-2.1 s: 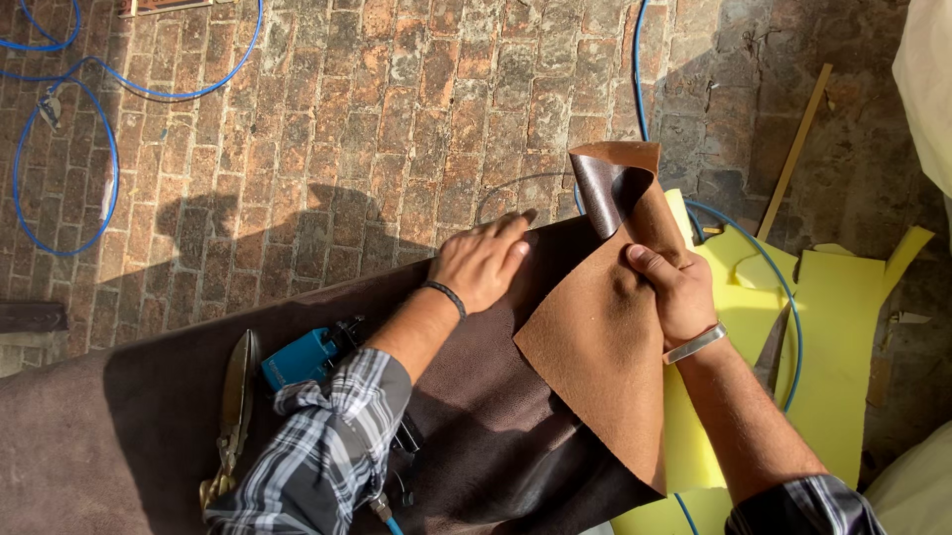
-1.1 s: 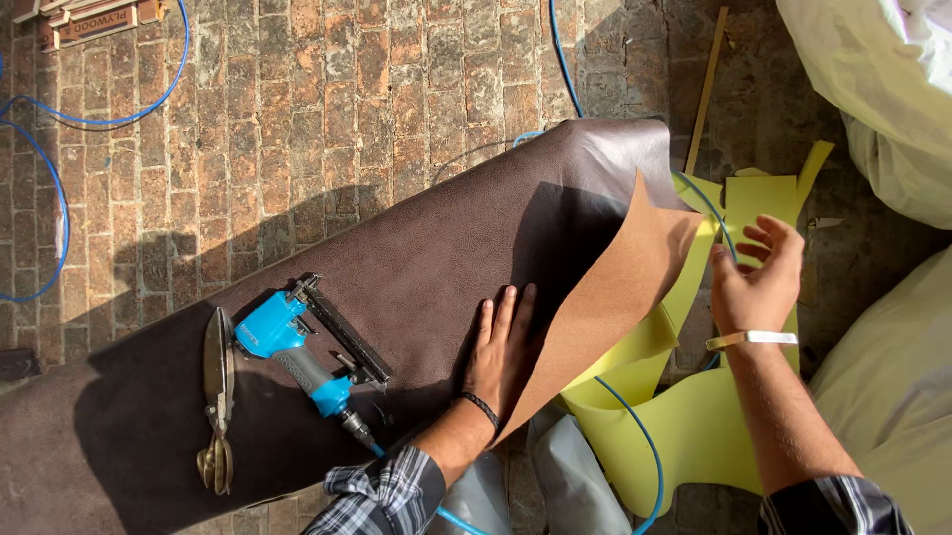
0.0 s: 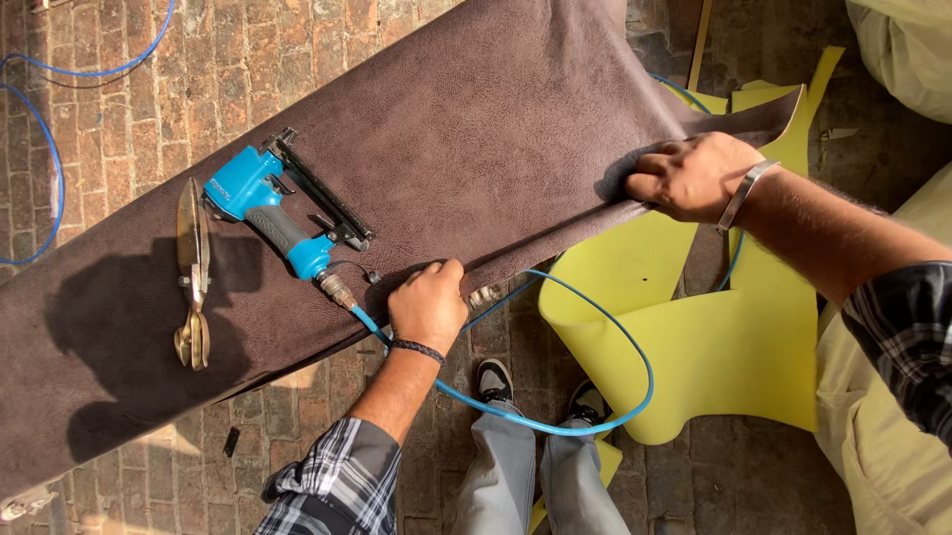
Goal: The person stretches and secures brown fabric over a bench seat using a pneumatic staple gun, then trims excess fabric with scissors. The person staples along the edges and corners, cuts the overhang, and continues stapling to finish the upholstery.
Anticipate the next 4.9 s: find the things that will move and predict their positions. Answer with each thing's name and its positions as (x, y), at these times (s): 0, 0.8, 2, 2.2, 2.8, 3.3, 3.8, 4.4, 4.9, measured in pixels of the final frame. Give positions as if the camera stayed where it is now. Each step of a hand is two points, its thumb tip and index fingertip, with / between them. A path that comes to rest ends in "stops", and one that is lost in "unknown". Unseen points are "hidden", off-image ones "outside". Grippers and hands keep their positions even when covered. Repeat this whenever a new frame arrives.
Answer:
brown leather upholstery fabric: (379, 201) (376, 158) (359, 192) (387, 188) (450, 165) (487, 162) (501, 155) (518, 109) (547, 141)
blue pneumatic staple gun: (271, 211) (271, 211) (276, 225) (301, 239) (641, 316) (595, 243) (645, 255) (676, 231) (644, 214)
left hand: (457, 291)/(453, 278) (583, 194)/(613, 143) (599, 197)/(630, 141) (600, 207)/(635, 148) (574, 199)/(616, 127) (570, 165)/(610, 116) (584, 188)/(617, 116) (707, 106)/(679, 82) (662, 73)/(675, 67)
right hand: (655, 200)/(629, 183) (644, 200)/(664, 179) (277, 271)/(272, 250) (326, 293)/(318, 265) (622, 320)/(615, 313) (589, 244)/(577, 250) (631, 259)/(607, 251) (655, 242)/(628, 232) (625, 218)/(602, 206)

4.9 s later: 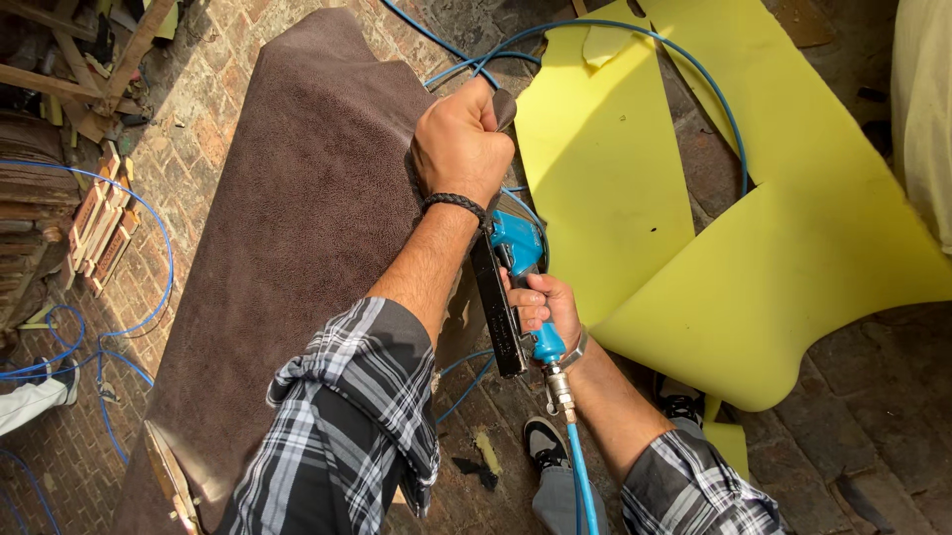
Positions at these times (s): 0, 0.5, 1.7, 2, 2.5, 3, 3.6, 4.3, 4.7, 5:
brown leather upholstery fabric: (260, 305) (267, 294) (181, 480) (181, 480) (181, 480) (181, 480) (184, 481) (182, 475) (179, 477) (172, 484)
blue pneumatic staple gun: (516, 278) (525, 260) (254, 363) (230, 389) stops
brass-handled scissors: (177, 493) (177, 493) (195, 434) (234, 485) (431, 504) (458, 518) (504, 471) (501, 457) (500, 452) (500, 447)
left hand: (473, 134)/(475, 126) (473, 109)/(474, 108) (256, 418)/(211, 409) (310, 454)/(300, 442) (467, 502)/(469, 485) (473, 457)/(499, 470) (422, 405)/(431, 422) (431, 401)/(439, 410) (429, 402)/(436, 413) (427, 405)/(436, 421)
right hand: (532, 273)/(502, 270) (543, 258)/(517, 258) (422, 306)/(378, 284) (435, 511)/(426, 492) outside/(503, 511) outside (537, 518)/(565, 522) (537, 508)/(563, 507) (532, 497)/(563, 503) (534, 491)/(568, 495)

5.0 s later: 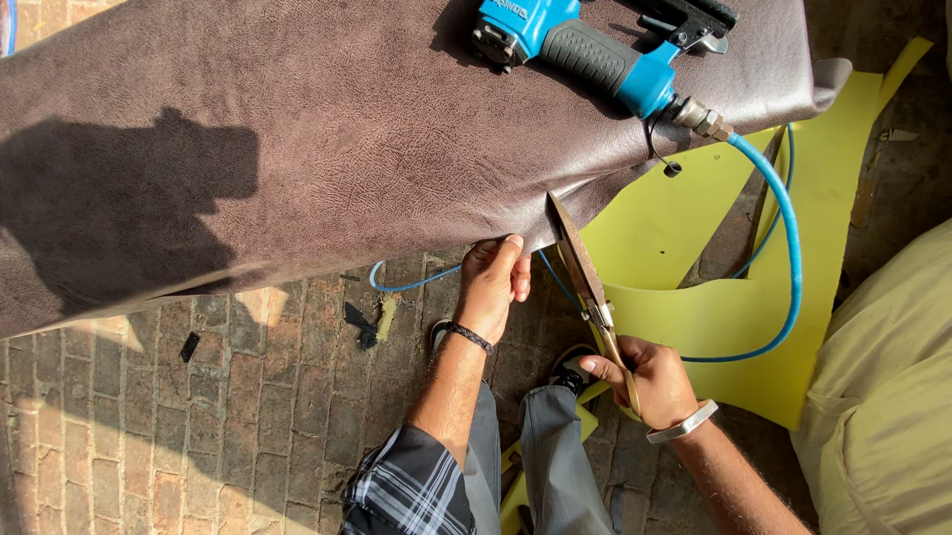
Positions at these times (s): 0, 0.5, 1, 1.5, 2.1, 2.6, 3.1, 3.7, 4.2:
brown leather upholstery fabric: (327, 126) (337, 115) (332, 110) (309, 110) (314, 119) (332, 126) (342, 114) (341, 101) (312, 108)
brass-handled scissors: (598, 309) (547, 343) (554, 325) (730, 252) (702, 194) (688, 199) (718, 186) (711, 154) (719, 202)
small brown leather scrap: hidden hidden hidden (532, 219) (537, 210) (542, 213) (551, 217) (556, 223) (551, 318)
left hand: (518, 239)/(521, 260) (496, 226)/(504, 244) (504, 226)/(510, 237) (547, 217)/(547, 240) (549, 214)/(552, 228) (549, 218)/(553, 230) (557, 226)/(562, 238) (564, 233)/(566, 250) (553, 323)/(548, 332)
right hand: (588, 365)/(613, 380) (534, 396)/(550, 396) (545, 378)/(557, 396) (769, 313)/(784, 293) (765, 240)/(798, 222) (743, 242)/(765, 227) (796, 236)/(783, 207) (797, 200)/(794, 171) (774, 260)/(778, 230)

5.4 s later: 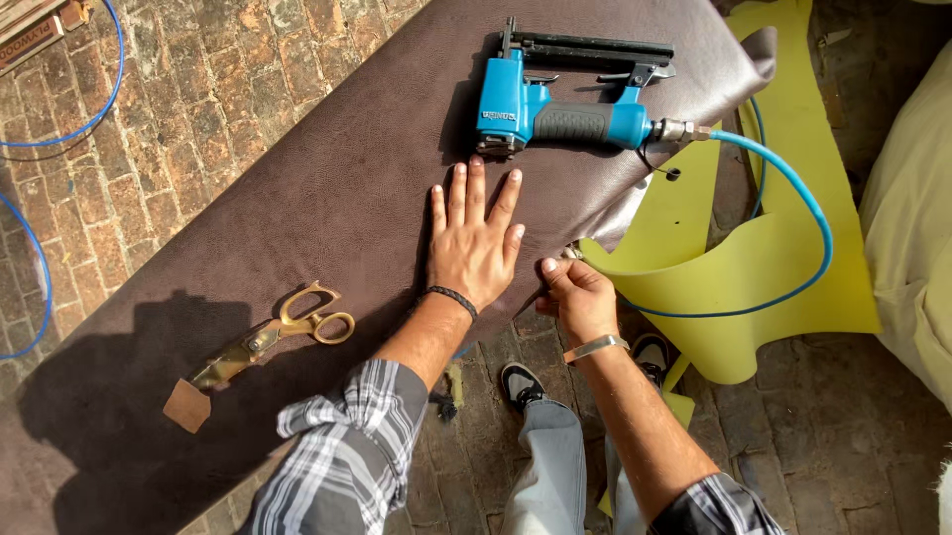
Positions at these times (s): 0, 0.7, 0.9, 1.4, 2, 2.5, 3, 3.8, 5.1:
brown leather upholstery fabric: (357, 245) (358, 221) (349, 224) (356, 218) (365, 204) (387, 191) (387, 195) (407, 191) (414, 181)
blue pneumatic staple gun: (558, 104) (544, 94) (545, 110) (599, 309) (602, 304) (607, 303) (609, 312) (578, 314) (632, 331)
left hand: (527, 226)/(524, 170) (550, 250)/(572, 201) (545, 252)/(576, 202) (537, 253)/(568, 202) (542, 240)/(578, 183) (545, 246)/(582, 181) (540, 250)/(577, 178) (531, 247)/(583, 169) (567, 225)/(574, 150)
right hand: (558, 264)/(554, 275) (552, 150)/(556, 61) (559, 161)/(560, 69) (596, 299)/(578, 286) (596, 287)/(578, 276) (596, 296)/(574, 287) (593, 301)/(571, 297) (578, 297)/(547, 295) (607, 316)/(588, 329)

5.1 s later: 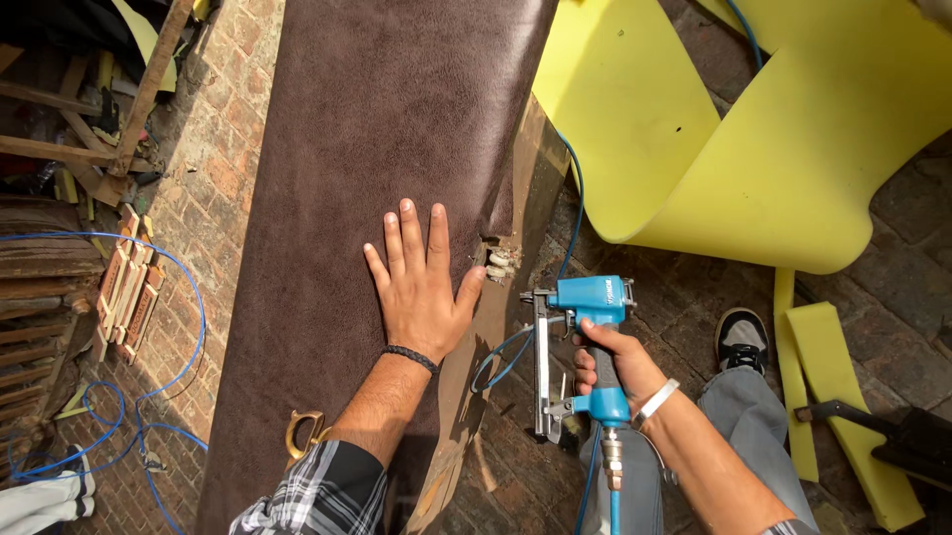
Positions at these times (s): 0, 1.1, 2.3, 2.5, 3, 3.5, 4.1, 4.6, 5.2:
brown leather upholstery fabric: (320, 297) (332, 273) (388, 296) (389, 293) (368, 270) (353, 303) (331, 296) (334, 303) (322, 322)
blue pneumatic staple gun: (591, 339) (524, 243) (421, 130) (421, 130) (421, 130) (421, 130) (477, 227) (497, 330) (541, 305)
left hand: (477, 261)/(434, 195) (467, 239)/(440, 157) (362, 381)/(349, 364) (369, 352)/(333, 329) (453, 283)/(413, 247) (470, 317)/(428, 273) (445, 290)/(417, 251) (451, 290)/(411, 247) (466, 217)/(433, 160)
right hand: (584, 316)/(575, 335) (539, 227)/(518, 262) (527, 260)/(533, 240) (518, 275)/(512, 279) (530, 220)/(506, 224) (521, 211)/(526, 221) (535, 239)/(565, 207) (526, 304)/(527, 324) (568, 282)/(548, 299)

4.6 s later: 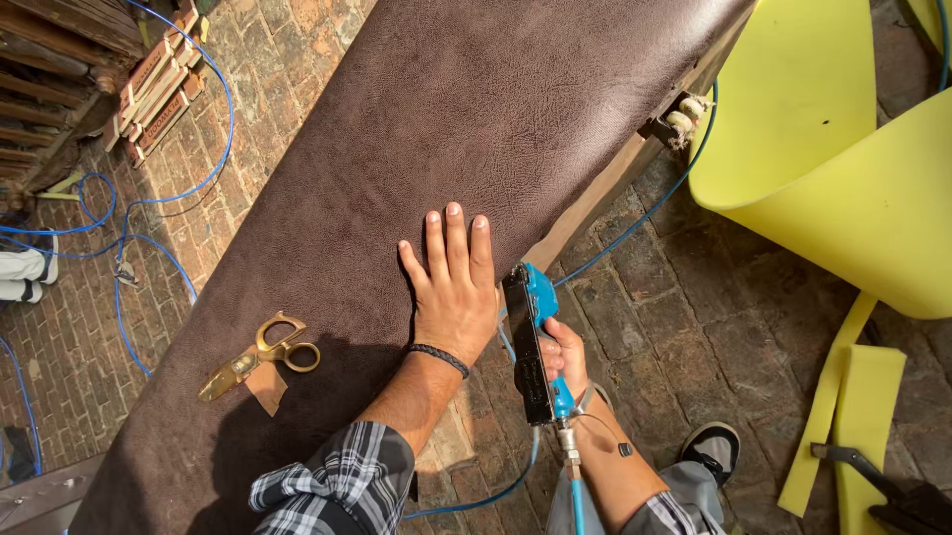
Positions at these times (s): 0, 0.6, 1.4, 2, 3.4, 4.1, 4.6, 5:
brown leather upholstery fabric: (364, 245) (349, 258) (355, 258) (342, 245) (374, 177) (348, 282) stops
blue pneumatic staple gun: (535, 330) (597, 320) (603, 276) (588, 310) (509, 346) outside outside hidden
left hand: (488, 276)/(474, 216) (541, 208)/(538, 137) (532, 221)/(554, 166) (482, 272)/(474, 209) (443, 290)/(456, 232) (517, 494)/(497, 433) outside/(497, 480) (464, 511)/(463, 459)
right hand: (550, 318)/(545, 337) (602, 311)/(577, 320) (602, 263)/(590, 291) (574, 292)/(551, 306) (518, 333)/(499, 354) (551, 468)/(547, 444) (604, 516)/(595, 445) outside

